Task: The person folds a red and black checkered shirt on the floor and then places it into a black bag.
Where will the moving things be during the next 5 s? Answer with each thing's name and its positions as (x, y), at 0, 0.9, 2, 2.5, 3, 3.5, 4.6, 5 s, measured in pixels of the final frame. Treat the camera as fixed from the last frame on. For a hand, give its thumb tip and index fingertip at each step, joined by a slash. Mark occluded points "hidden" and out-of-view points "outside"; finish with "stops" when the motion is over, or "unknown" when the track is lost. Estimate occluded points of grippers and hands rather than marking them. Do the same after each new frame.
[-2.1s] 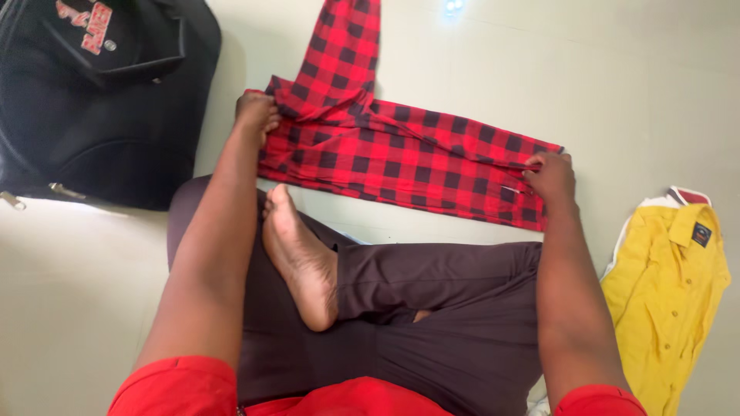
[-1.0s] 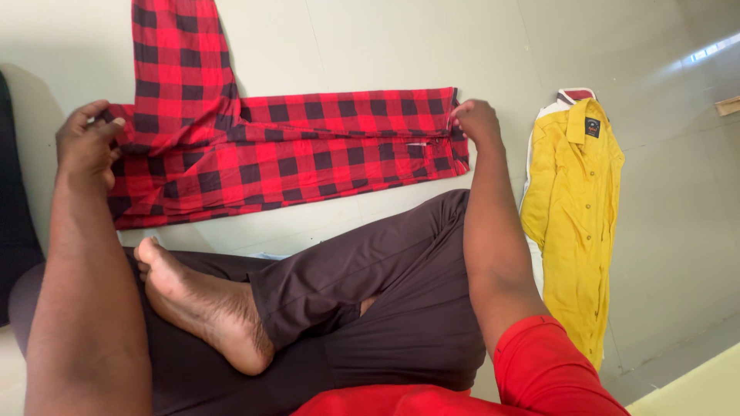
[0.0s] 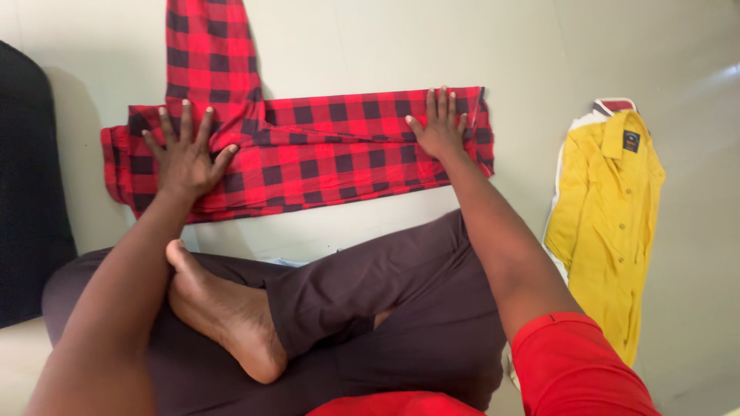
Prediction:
red and black checkered shirt: (295, 153) (294, 145) (312, 144) (312, 144) (308, 159) (311, 150) (309, 149) (291, 151)
left hand: (238, 148)/(210, 108) (240, 145)/(213, 105) (212, 133)/(163, 103) (207, 130)/(159, 101) (210, 44)/(157, 11) (255, 64)/(253, 56) (203, 151)/(190, 144) (246, 200)/(228, 146)
right hand: (408, 118)/(434, 90) (445, 101)/(467, 74) (405, 149)/(415, 118) (362, 154)/(371, 124) (356, 138)/(366, 112) (358, 117)/(361, 106) (359, 116)/(342, 107) (419, 108)/(423, 101)

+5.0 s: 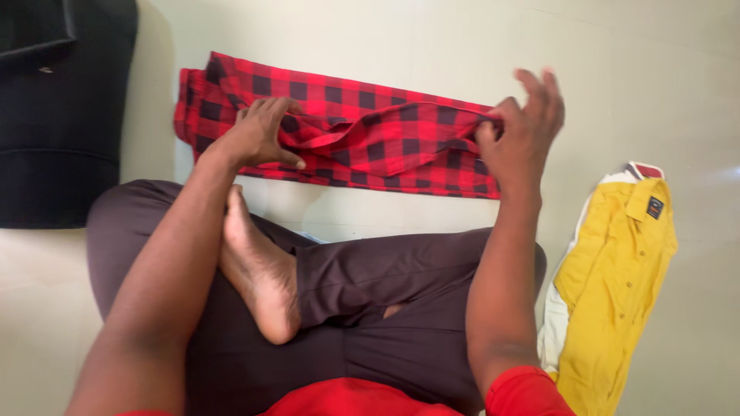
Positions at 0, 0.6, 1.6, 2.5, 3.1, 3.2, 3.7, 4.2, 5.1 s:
red and black checkered shirt: (353, 134) (353, 132) (365, 132) (358, 135) (355, 133) (347, 141) (373, 139) (380, 139) (392, 138)
left hand: (299, 167)/(298, 113) (270, 165)/(292, 123) (251, 96)/(264, 89) (258, 99)/(259, 88) (281, 86)/(277, 67) (309, 105)/(310, 78) (378, 172)/(384, 153) (353, 164)/(358, 157) (378, 143)/(369, 105)
right hand: (490, 126)/(497, 120) (355, 314)/(339, 292) (525, 134)/(549, 97) (534, 136)/(548, 121) (524, 140)/(525, 133) (521, 136)/(526, 130) (512, 139)/(513, 132) (513, 144)/(516, 133) (481, 127)/(510, 108)

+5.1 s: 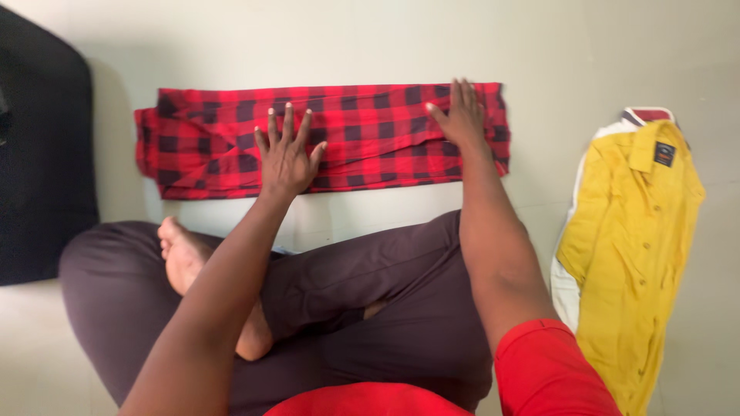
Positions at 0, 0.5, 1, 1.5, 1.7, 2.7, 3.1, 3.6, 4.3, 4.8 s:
red and black checkered shirt: (326, 139) (314, 137) (314, 137) (314, 137) (314, 137) (311, 137) (310, 140) (316, 136) stops
left hand: (325, 145)/(307, 111) (324, 130)/(292, 96) (227, 109)/(183, 94) (225, 107)/(176, 93) (297, 127)/(266, 99) (304, 132)/(274, 103) stops
right hand: (431, 105)/(458, 79) (391, 109)/(410, 74) (372, 124)/(385, 87) (372, 121)/(389, 85) (346, 128)/(358, 90) (462, 140)/(463, 126) (484, 131)/(480, 130) (421, 109)/(443, 81) (447, 99)/(478, 81) (445, 112)/(460, 85)

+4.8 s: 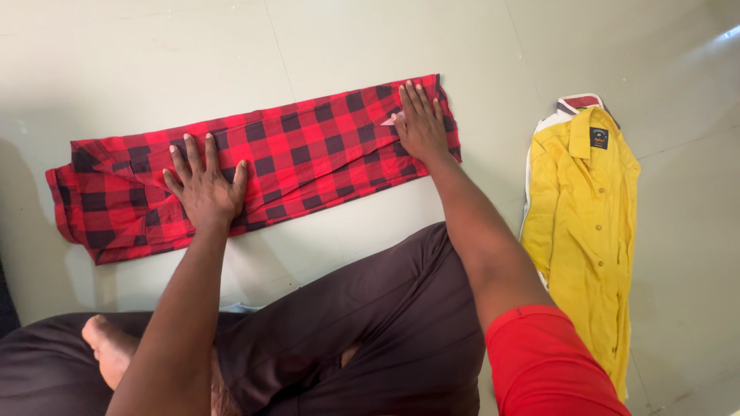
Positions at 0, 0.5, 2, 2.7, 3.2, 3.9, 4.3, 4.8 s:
left hand: (246, 165)/(208, 139) (245, 163)/(207, 137) (352, 142)/(330, 109) (196, 158)/(156, 136) stops
right hand: (396, 119)/(405, 89) (396, 116)/(403, 89) (359, 123)/(364, 92) (360, 122)/(364, 93) (360, 122)/(364, 93) (357, 119)/(364, 90) (291, 143)/(288, 108) (357, 120)/(364, 89)

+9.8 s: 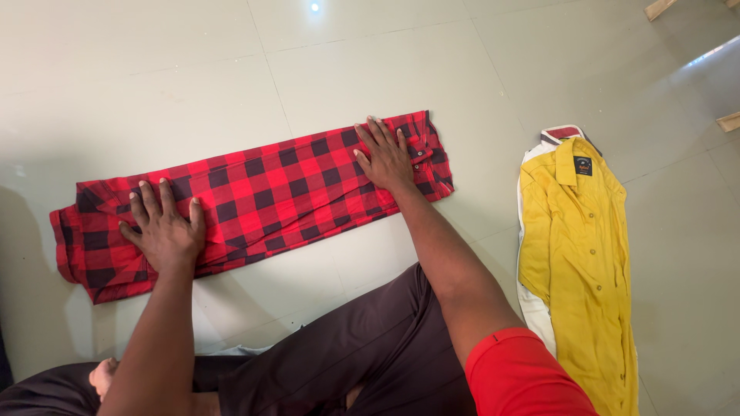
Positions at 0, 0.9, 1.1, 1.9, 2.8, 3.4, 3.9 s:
left hand: (196, 200)/(160, 181) (247, 209)/(220, 181) (226, 214)/(191, 189) stops
right hand: (356, 154)/(358, 127) (355, 153)/(356, 124) (354, 153)/(355, 124) (328, 202)/(322, 168) (395, 149)/(405, 119) (411, 146)/(420, 122) (395, 154)/(405, 127)

